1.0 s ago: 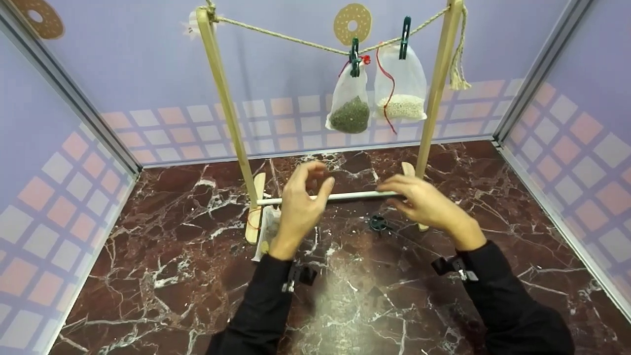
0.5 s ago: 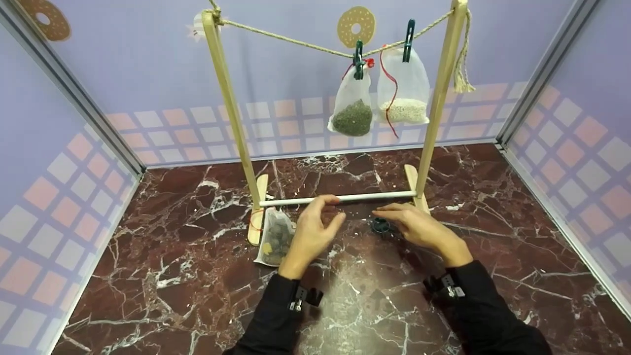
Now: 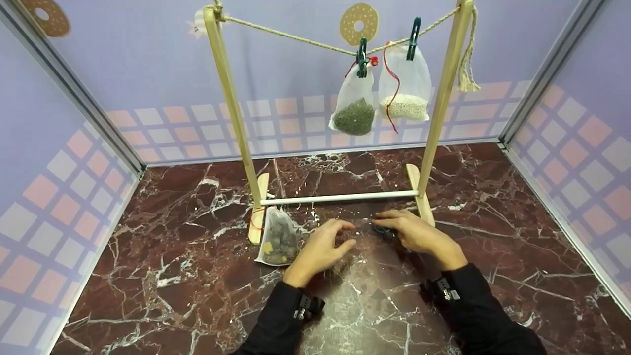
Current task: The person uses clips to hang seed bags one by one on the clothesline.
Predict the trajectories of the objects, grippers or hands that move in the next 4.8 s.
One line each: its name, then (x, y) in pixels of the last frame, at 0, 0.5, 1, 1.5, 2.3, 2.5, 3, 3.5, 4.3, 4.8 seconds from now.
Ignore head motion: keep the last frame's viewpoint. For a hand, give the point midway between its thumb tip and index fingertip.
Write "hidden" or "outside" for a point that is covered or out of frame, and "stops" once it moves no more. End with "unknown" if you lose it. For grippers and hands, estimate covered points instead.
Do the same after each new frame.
dark green clip: (384, 230) (389, 235) (384, 238) (372, 246) (366, 244) (363, 243) (363, 242) (362, 238) (357, 231) (355, 229)
right hand: (385, 221) (387, 225) (381, 229) (372, 241) (367, 239) (366, 239) (366, 238) (363, 238) (363, 230) (365, 229)

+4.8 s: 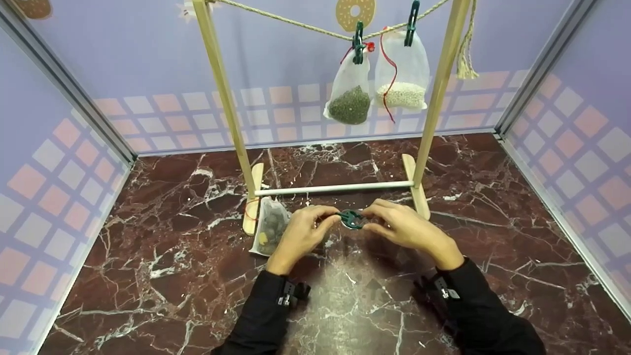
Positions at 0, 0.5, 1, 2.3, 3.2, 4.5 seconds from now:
dark green clip: (350, 219) (341, 214) (294, 197) (255, 202) (261, 202) (242, 154)
mesh bag of dark and yellow seeds: (271, 228) (271, 228) (271, 228) (272, 235) (277, 229) (280, 170)
left hand: (337, 212) (325, 208) (282, 194) (240, 201) (245, 202) (225, 154)
right hand: (360, 219) (358, 216) (337, 209) (271, 210) (281, 206) (280, 149)

